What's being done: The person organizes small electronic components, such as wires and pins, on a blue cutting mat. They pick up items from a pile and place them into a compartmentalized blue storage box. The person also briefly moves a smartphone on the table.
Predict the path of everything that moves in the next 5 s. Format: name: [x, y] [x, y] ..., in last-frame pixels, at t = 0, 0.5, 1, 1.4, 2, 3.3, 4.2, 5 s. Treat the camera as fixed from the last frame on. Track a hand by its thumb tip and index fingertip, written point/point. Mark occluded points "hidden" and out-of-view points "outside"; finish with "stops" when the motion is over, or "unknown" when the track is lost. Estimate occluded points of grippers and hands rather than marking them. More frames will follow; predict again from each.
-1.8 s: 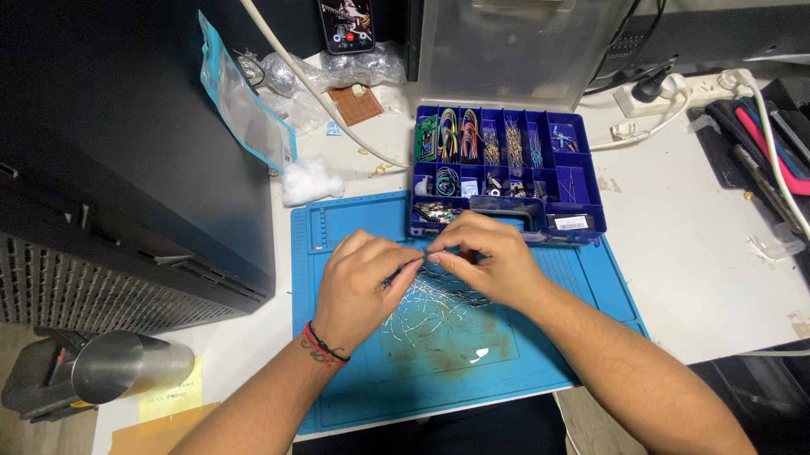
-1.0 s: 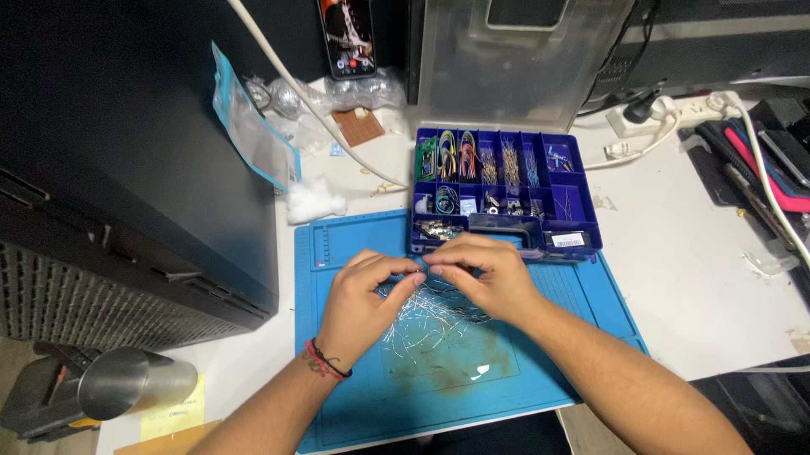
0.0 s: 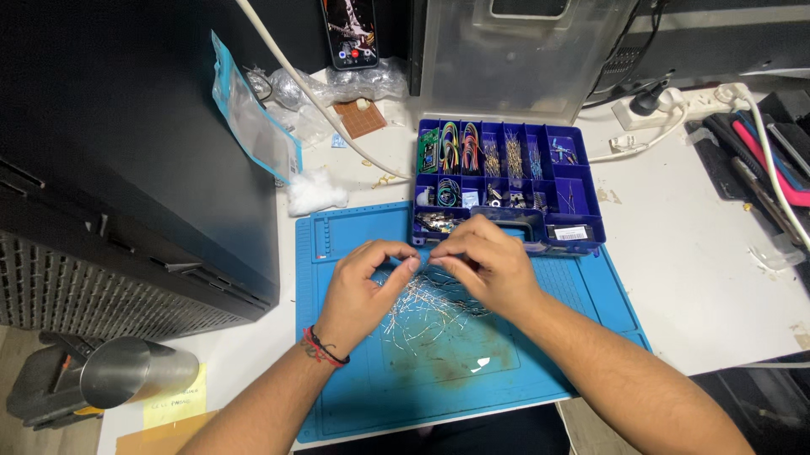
small blue resistor: [424, 258] [422, 265] [423, 261] [426, 265] [425, 271] [425, 268] [484, 206] hidden
left hand: [412, 262]/[415, 257] [416, 265]/[419, 263] [416, 264]/[419, 262] [419, 268]/[421, 265] [420, 270]/[422, 269] [419, 271]/[420, 267] [417, 268]/[411, 239] [417, 276]/[415, 263]
right hand: [433, 251]/[432, 252] [428, 260]/[428, 261] [430, 258]/[430, 258] [435, 258]/[438, 263] [430, 262]/[431, 268] [430, 263]/[429, 264] [488, 204]/[497, 211] [526, 157]/[537, 147]

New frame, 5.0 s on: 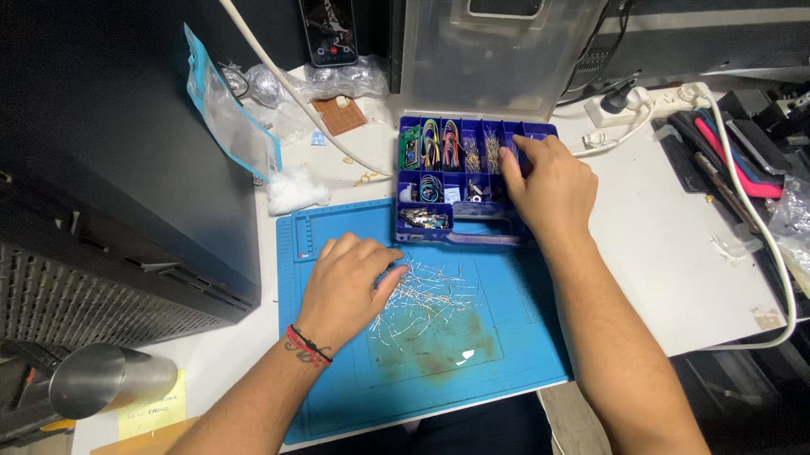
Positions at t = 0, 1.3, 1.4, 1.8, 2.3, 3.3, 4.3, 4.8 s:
small blue resistor: hidden hidden [436, 280] [418, 276] [413, 268] [513, 148] hidden hidden
left hand: [402, 271]/[399, 258] [405, 299]/[399, 301] [407, 298]/[398, 300] [414, 281]/[414, 275] [407, 267]/[415, 269] [395, 254]/[402, 252] [403, 286]/[401, 284] [406, 277]/[406, 264]
right hand: [506, 152]/[516, 142] [453, 291]/[459, 284] [448, 288]/[451, 283] [426, 280]/[432, 279] [422, 266]/[422, 268] [515, 153]/[522, 148] [436, 282]/[434, 280] [418, 271]/[421, 268]

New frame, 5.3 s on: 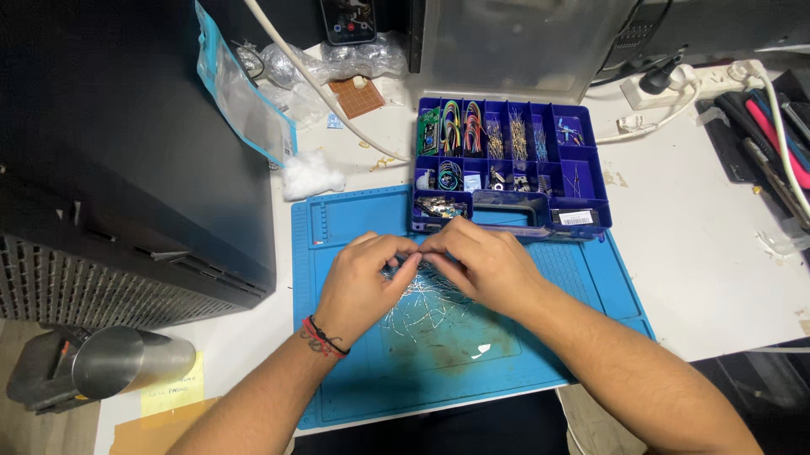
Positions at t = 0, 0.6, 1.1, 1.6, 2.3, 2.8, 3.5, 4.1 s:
left hand: [417, 257]/[417, 256] [429, 261]/[430, 246] [422, 255]/[429, 252] [417, 252]/[425, 255] [418, 255]/[423, 250] [419, 261]/[419, 257] [403, 237]/[408, 234] [408, 241]/[412, 238]
right hand: [430, 254]/[428, 251] [435, 251]/[437, 252] [433, 257]/[437, 257] [427, 254]/[427, 255] [434, 247]/[438, 252] [436, 247]/[446, 255] [438, 265]/[433, 257] [431, 270]/[434, 267]

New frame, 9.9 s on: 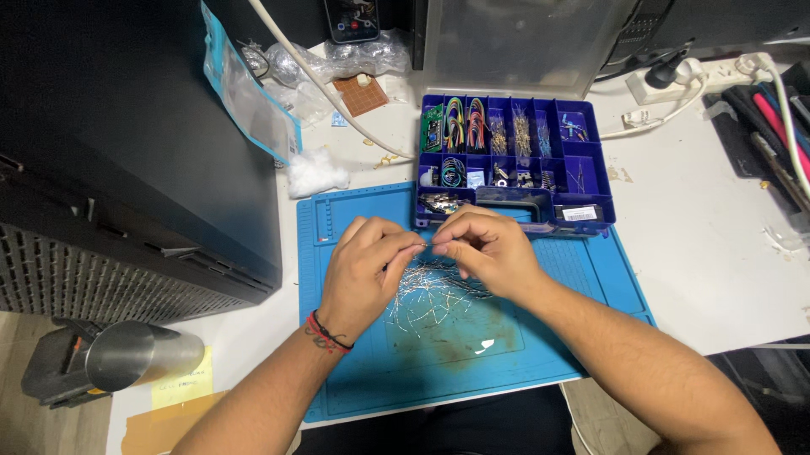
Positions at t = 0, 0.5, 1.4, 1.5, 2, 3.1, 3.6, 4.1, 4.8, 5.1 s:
left hand: [417, 244]/[420, 242] [421, 250]/[424, 245] [418, 252]/[426, 245] [421, 252]/[426, 240] [419, 246]/[420, 233] [607, 380]/[606, 380] [614, 405]/[599, 407] [316, 144]/[308, 101] [379, 75]/outside [375, 73]/outside
right hand: [435, 247]/[438, 245] [431, 249]/[432, 243] [433, 245]/[435, 243] [434, 244]/[435, 242] [534, 126]/[542, 96] unknown

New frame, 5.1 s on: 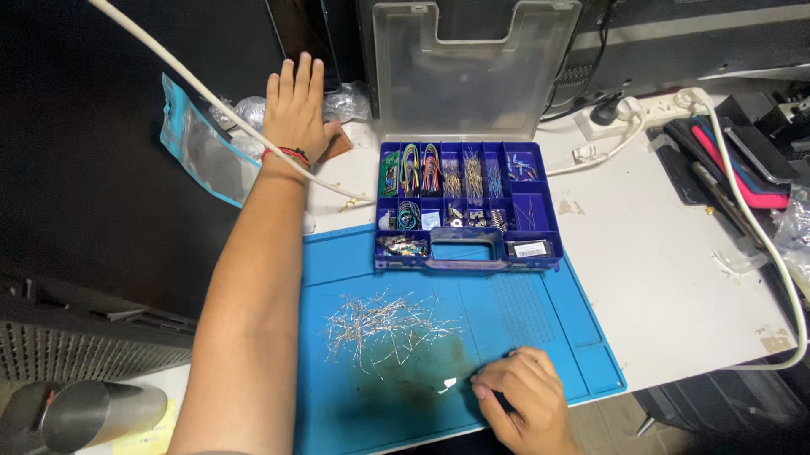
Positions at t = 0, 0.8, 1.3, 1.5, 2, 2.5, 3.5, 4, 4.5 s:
small blue resistor: hidden hidden hidden [370, 322] [390, 284] stops
left hand: [338, 124]/[319, 61] [309, 230]/[312, 207] [337, 265]/[348, 269] [337, 268]/[348, 276] [385, 295]/[389, 283] [388, 292]/[386, 288] stops
right hand: [478, 385]/[477, 390] [397, 350]/[383, 305] [372, 338]/[379, 324] [373, 323]/[380, 320] [394, 285]/[394, 283] [397, 282]/[397, 276] [394, 284]/[396, 286] [395, 279]/[396, 284] [390, 287]/[392, 286]

